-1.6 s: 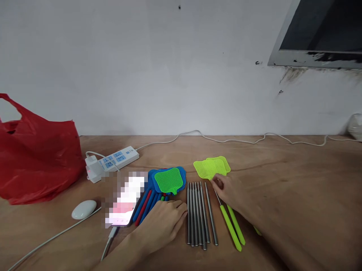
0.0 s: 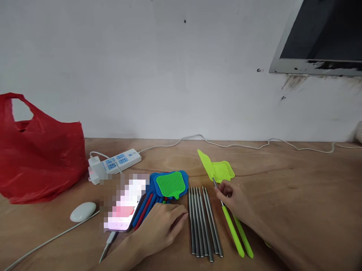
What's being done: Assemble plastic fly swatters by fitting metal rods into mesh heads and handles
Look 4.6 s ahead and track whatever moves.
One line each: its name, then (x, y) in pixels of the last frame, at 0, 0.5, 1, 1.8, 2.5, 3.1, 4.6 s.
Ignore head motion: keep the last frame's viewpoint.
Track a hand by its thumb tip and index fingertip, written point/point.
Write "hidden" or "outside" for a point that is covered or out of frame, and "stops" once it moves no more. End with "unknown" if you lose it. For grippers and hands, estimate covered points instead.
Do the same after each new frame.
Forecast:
lime green mesh swatter head: (206, 165) (227, 165) (229, 166) (233, 178) (236, 185) (235, 189) (236, 165)
metal rod: (219, 193) (221, 194) (217, 192) (199, 205) (199, 208) (198, 208) (213, 204)
lime green swatter handle: (233, 231) (214, 226) (203, 219) (177, 222) hidden hidden (164, 226)
left hand: (185, 216)/(186, 224) (186, 216)/(186, 225) (186, 212)/(183, 225) (190, 215)/(184, 226) (195, 217)/(192, 228) (194, 215)/(186, 232) (180, 205)/(188, 199)
right hand: (215, 187)/(222, 196) (221, 180)/(220, 187) (221, 178)/(218, 182) (210, 195)/(203, 197) (209, 201)/(201, 199) (205, 205)/(199, 203) (224, 177)/(222, 185)

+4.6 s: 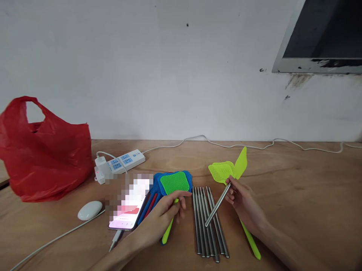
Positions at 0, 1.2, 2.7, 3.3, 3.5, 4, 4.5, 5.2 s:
lime green mesh swatter head: (240, 163) (205, 170) (180, 179) (191, 186) (184, 183) (171, 184) stops
metal rod: (218, 204) (240, 225) (241, 227) (240, 222) (238, 221) (239, 217) (236, 213) (200, 201)
left hand: (185, 204)/(192, 198) (178, 193)/(180, 185) (170, 181)/(164, 173) (180, 186)/(181, 179) (176, 185)/(178, 182) (165, 184)/(168, 181) (169, 185)/(172, 184) (189, 209)/(185, 214)
right hand: (229, 176)/(226, 184) (217, 189)/(216, 203) (216, 193)/(220, 210) (216, 189)/(207, 192) (218, 187)/(208, 191) (222, 182)/(215, 193) (226, 179)/(221, 194) (213, 193)/(211, 199)

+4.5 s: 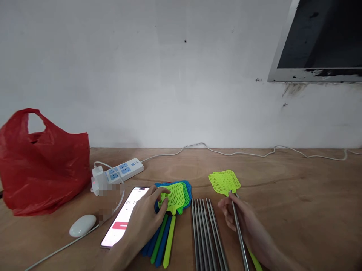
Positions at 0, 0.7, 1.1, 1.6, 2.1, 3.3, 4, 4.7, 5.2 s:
metal rod: (239, 231) (199, 215) (199, 221) (207, 214) (206, 213) (194, 215) (201, 220) (239, 229) (224, 240)
left hand: (168, 197)/(171, 196) (188, 225)/(185, 230) (189, 234)/(179, 242) (190, 229)/(177, 243) (188, 230)/(176, 244) (186, 228)/(175, 244) (193, 233)/(180, 252) (190, 235)/(185, 248) (190, 235)/(182, 250)
right hand: (227, 192)/(222, 208) (213, 207)/(211, 213) (213, 208)/(210, 213) (226, 199)/(223, 200) (228, 193)/(227, 191) (218, 221)/(208, 200) (214, 207)/(209, 210) (223, 192)/(222, 189) (232, 201)/(235, 204)

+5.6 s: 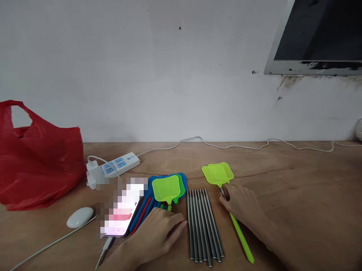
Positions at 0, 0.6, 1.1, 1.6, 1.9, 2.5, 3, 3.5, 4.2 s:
lime green mesh swatter head: (215, 175) (201, 168) (190, 182) (185, 197) (180, 201) (176, 188) (186, 201) (169, 187) (165, 184)
metal rod: (225, 196) (221, 198) (225, 212) (231, 234) (221, 238) (222, 207) (224, 208) (227, 206) (230, 203)
lime green swatter handle: (242, 237) (247, 237) (265, 245) (267, 258) (253, 261) (245, 245) (242, 247) (243, 245) (229, 243)
left hand: (184, 223)/(177, 235) (184, 221)/(177, 234) (165, 191)/(163, 173) (171, 190)/(167, 195) (171, 189)/(167, 195) (166, 183)/(162, 187) (178, 195)/(174, 185) (162, 181)/(162, 179) (163, 188)/(168, 182)
right hand: (224, 193)/(227, 198) (213, 187)/(214, 187) (209, 196)/(208, 207) (206, 213)/(208, 236) (199, 221)/(206, 241) (211, 188)/(215, 206) (209, 192)/(200, 202) (216, 185)/(205, 193) (222, 183)/(218, 196)

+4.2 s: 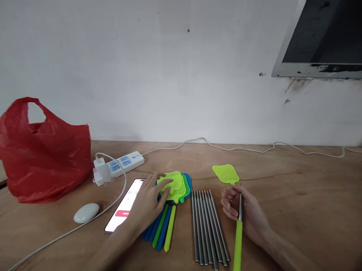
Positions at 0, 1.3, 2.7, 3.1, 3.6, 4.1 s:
metal rod: (240, 205) (226, 200) (214, 196) (214, 201) (214, 201) (232, 191)
lime green swatter handle: (238, 246) (201, 214) (187, 217) (194, 217) (197, 217) (190, 221)
left hand: (168, 187)/(173, 182) (189, 218)/(189, 215) (189, 220)/(184, 228) (195, 221)/(191, 234) (199, 221)/(193, 241) (193, 222)/(189, 245)
right hand: (228, 185)/(224, 198) (226, 183)/(221, 199) (218, 189)/(213, 192) (222, 191)/(216, 195) (220, 190)/(213, 195) (239, 180)/(237, 185)

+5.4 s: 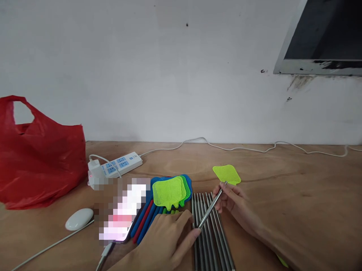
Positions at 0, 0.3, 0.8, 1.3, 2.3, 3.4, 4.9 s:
metal rod: (212, 205) (203, 211) (200, 218) (202, 220) (205, 220) (202, 215) (225, 224)
left hand: (196, 230)/(190, 234) (189, 225)/(185, 237) (187, 228)/(183, 238) (187, 228)/(181, 241) (189, 231)/(184, 242) (187, 229)/(182, 242) (190, 240)/(203, 236)
right hand: (220, 185)/(214, 194) (213, 200)/(212, 205) (213, 210)/(220, 224) (214, 213)/(217, 224) (212, 209)/(219, 226) (220, 198)/(224, 220) (214, 201)/(219, 205)

